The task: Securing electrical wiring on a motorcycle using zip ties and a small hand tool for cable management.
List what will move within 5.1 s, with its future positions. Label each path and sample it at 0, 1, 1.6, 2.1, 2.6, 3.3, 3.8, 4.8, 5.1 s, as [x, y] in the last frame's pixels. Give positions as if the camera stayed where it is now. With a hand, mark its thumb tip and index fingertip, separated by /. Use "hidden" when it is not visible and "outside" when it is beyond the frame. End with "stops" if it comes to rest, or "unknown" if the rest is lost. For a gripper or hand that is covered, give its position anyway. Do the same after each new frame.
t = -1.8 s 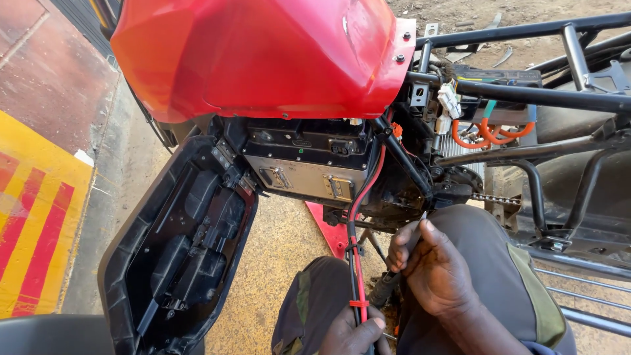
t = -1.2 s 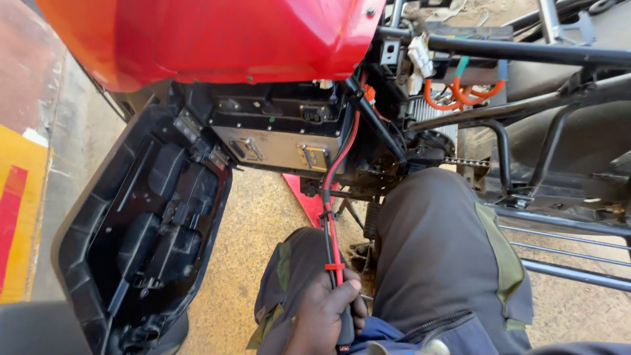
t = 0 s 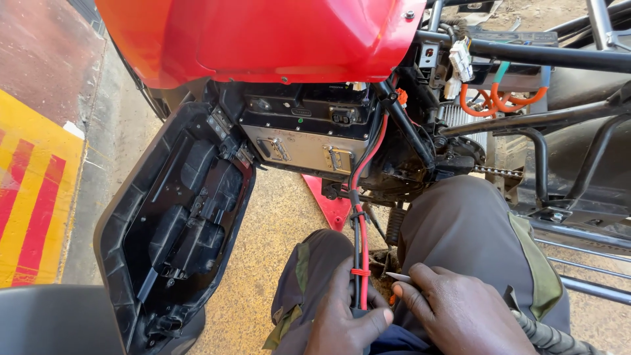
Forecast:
red and black power cable with plug: [358, 214] [367, 216] [385, 233] [382, 234] [383, 240] [374, 229] [341, 221] [361, 231] [362, 234]
knife with rubber-wrapped handle: [527, 326] [527, 325] [538, 324] [522, 324] [527, 314] [521, 329] [514, 319] [490, 296] [492, 298]
left hand: [381, 317]/[365, 259] [378, 321]/[365, 267] [387, 333]/[375, 290] [383, 323]/[378, 295] [384, 330]/[375, 308] [382, 325]/[363, 288] [334, 316]/[332, 269] [365, 332]/[351, 283] [362, 338]/[349, 291]
right hand: [401, 288]/[419, 301] [397, 294]/[417, 299] [417, 299]/[433, 309] [406, 307]/[418, 312] [407, 326]/[414, 317] [405, 312]/[417, 310] [397, 302]/[415, 308] [371, 297]/[394, 296] [371, 303]/[394, 303]

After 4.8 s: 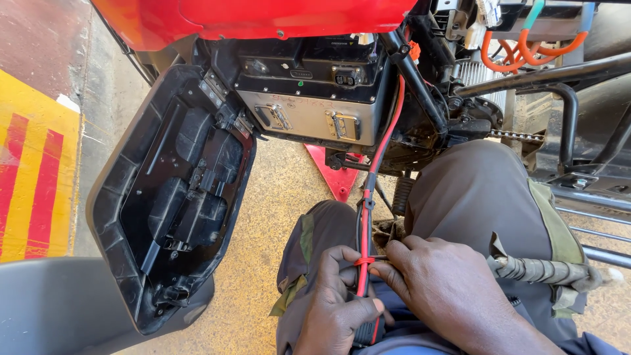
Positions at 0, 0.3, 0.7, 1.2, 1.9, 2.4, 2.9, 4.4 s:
red and black power cable with plug: [367, 203] [368, 206] [371, 208] [372, 209] [329, 188] [350, 187] [368, 196] [364, 192]
knife with rubber-wrapped handle: [507, 267] [508, 270] [510, 267] [510, 267] [545, 295] [531, 295] [548, 305] [534, 291]
left hand: [372, 305]/[357, 256] [368, 311]/[355, 265] [370, 312]/[356, 271] [371, 311]/[358, 273] [299, 260]/[319, 238] [347, 295]/[341, 242] [375, 331]/[357, 256] [386, 332]/[356, 271]
right hand: [378, 270]/[402, 269] [378, 276]/[402, 276] [380, 281]/[403, 278] [381, 284]/[402, 278] [417, 276]/[434, 281] [411, 288]/[427, 290] [423, 291]/[441, 296] [417, 291]/[431, 287]

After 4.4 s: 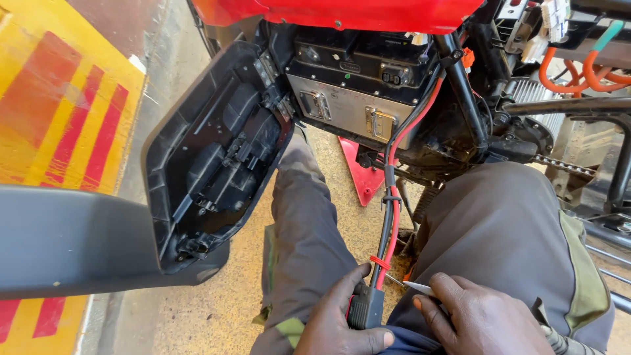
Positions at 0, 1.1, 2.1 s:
red and black power cable with plug: [391, 198] [419, 219] [418, 233]
left hand: [385, 339]/[367, 273] [365, 291]/[375, 279] [374, 298]/[381, 283]
right hand: [425, 308]/[441, 307] [410, 293]/[448, 312] [405, 295]/[437, 309]

